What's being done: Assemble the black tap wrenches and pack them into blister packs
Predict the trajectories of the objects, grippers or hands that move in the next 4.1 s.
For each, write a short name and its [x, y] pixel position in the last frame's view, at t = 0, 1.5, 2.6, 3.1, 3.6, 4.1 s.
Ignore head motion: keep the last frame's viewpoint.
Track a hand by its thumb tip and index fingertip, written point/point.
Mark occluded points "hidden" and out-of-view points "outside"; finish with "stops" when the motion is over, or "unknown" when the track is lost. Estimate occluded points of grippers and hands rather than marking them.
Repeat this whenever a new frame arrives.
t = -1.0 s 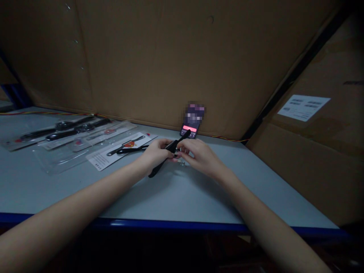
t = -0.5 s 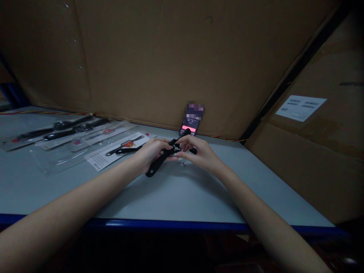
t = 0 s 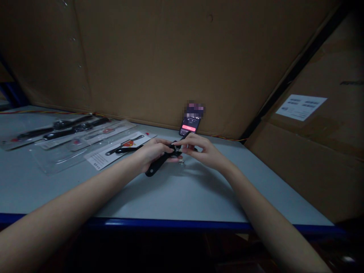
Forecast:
black tap wrench with metal fitting: [172, 149] [175, 163] [175, 174] [174, 174] [174, 170] [171, 163]
left hand: [174, 153]/[181, 148] [177, 165]/[185, 163] [174, 175]/[179, 178] [173, 177]/[182, 181] [175, 171]/[181, 174] [171, 163]/[176, 163]
right hand: [183, 151]/[175, 146] [177, 162]/[183, 164] [178, 168]/[174, 169] [184, 173]/[174, 171] [184, 161]/[176, 157] [177, 159]/[176, 162]

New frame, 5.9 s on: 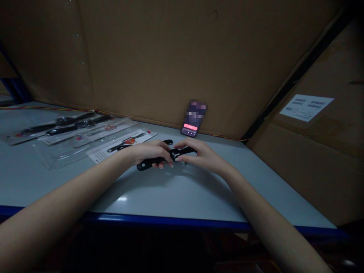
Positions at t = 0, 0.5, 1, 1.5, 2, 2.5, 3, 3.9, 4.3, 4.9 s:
left hand: [173, 163]/[176, 160] [174, 172]/[178, 161] [174, 159]/[177, 159] [174, 169]/[178, 162] [174, 164]/[176, 158] [176, 164]/[177, 157] [176, 160]/[177, 154] [178, 158]/[179, 151] [176, 151]/[179, 150] [177, 154]/[180, 151]
right hand: [178, 161]/[174, 150] [178, 170]/[171, 149] [177, 170]/[170, 152] [182, 166]/[176, 154] [180, 159]/[182, 155] [179, 152]/[184, 162] [179, 156]/[176, 150] [177, 147]/[182, 155] [181, 160]/[178, 143] [179, 162]/[176, 147]

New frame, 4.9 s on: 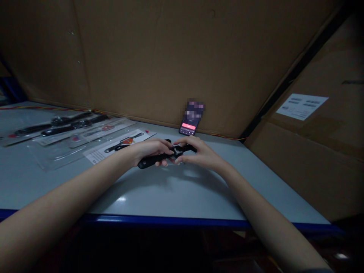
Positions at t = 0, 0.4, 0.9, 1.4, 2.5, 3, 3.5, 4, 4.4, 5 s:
black tap wrench with metal fitting: [173, 152] [173, 153] [171, 154] [172, 154] [174, 166] [172, 175] [172, 170] [173, 155] stops
left hand: [176, 154]/[179, 151] [175, 155]/[178, 156] [173, 154]/[177, 152] [173, 156]/[176, 155] [176, 168]/[181, 167] [175, 175]/[176, 175] [173, 169]/[178, 169] [174, 156]/[174, 157] [172, 156]/[174, 155] [171, 153]/[172, 155]
right hand: [177, 162]/[174, 147] [176, 161]/[176, 148] [175, 161]/[175, 148] [179, 154]/[171, 150] [181, 169]/[180, 164] [174, 174]/[182, 178] [183, 167]/[172, 166] [175, 153]/[187, 155] [178, 156]/[177, 157] [179, 158]/[174, 148]

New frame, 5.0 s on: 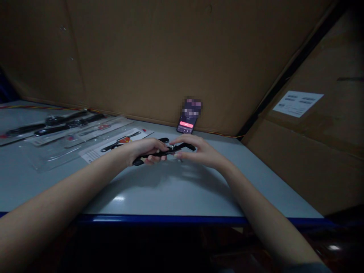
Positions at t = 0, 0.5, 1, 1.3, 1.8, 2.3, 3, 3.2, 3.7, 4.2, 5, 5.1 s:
left hand: [168, 151]/[170, 154] [169, 153]/[177, 160] [171, 154]/[175, 159] [172, 155]/[171, 156] [172, 158]/[172, 152] [173, 158]/[173, 157] [171, 160]/[175, 154] [171, 160]/[174, 154] [173, 168]/[173, 159] [177, 164]/[170, 158] [170, 160]/[166, 158] [170, 159]/[167, 158]
right hand: [176, 156]/[171, 146] [177, 151]/[176, 157] [175, 153]/[175, 157] [176, 157]/[171, 151] [178, 165]/[171, 148] [176, 163]/[170, 148] [175, 163]/[169, 145] [174, 164]/[169, 146] [176, 162]/[168, 147] [175, 159]/[176, 145] [178, 150]/[170, 150] [176, 151]/[171, 148]

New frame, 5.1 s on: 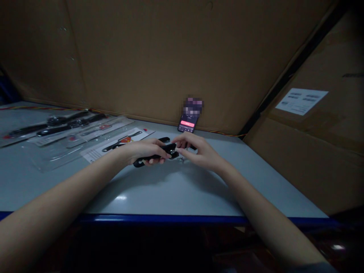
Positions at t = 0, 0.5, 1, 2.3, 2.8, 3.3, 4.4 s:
black tap wrench with metal fitting: [169, 152] [170, 153] [169, 154] [172, 143] [176, 132] [178, 133] [173, 135]
left hand: [172, 159]/[169, 158] [174, 161]/[169, 158] [174, 163]/[169, 161] [173, 149]/[175, 150] [176, 141]/[179, 138] [174, 144]/[180, 139] [173, 142]/[173, 145]
right hand: [178, 151]/[173, 148] [174, 148]/[179, 157] [175, 158]/[173, 154] [176, 145]/[179, 151] [181, 133]/[185, 143] [180, 138]/[181, 143] [175, 140]/[176, 148]

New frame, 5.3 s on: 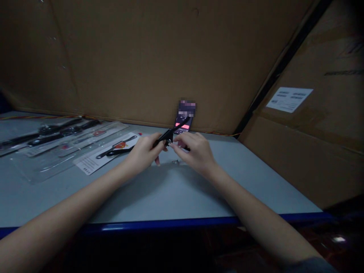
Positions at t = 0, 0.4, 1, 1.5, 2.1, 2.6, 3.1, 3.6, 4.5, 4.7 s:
right hand: [172, 146]/[174, 146] [170, 139]/[168, 152] [173, 147]/[171, 142] [176, 144]/[170, 140] [174, 147]/[170, 140] [176, 144]/[172, 141] [175, 147]/[171, 146] [174, 147]/[168, 145] [177, 147]/[167, 139] [170, 147]/[173, 146]

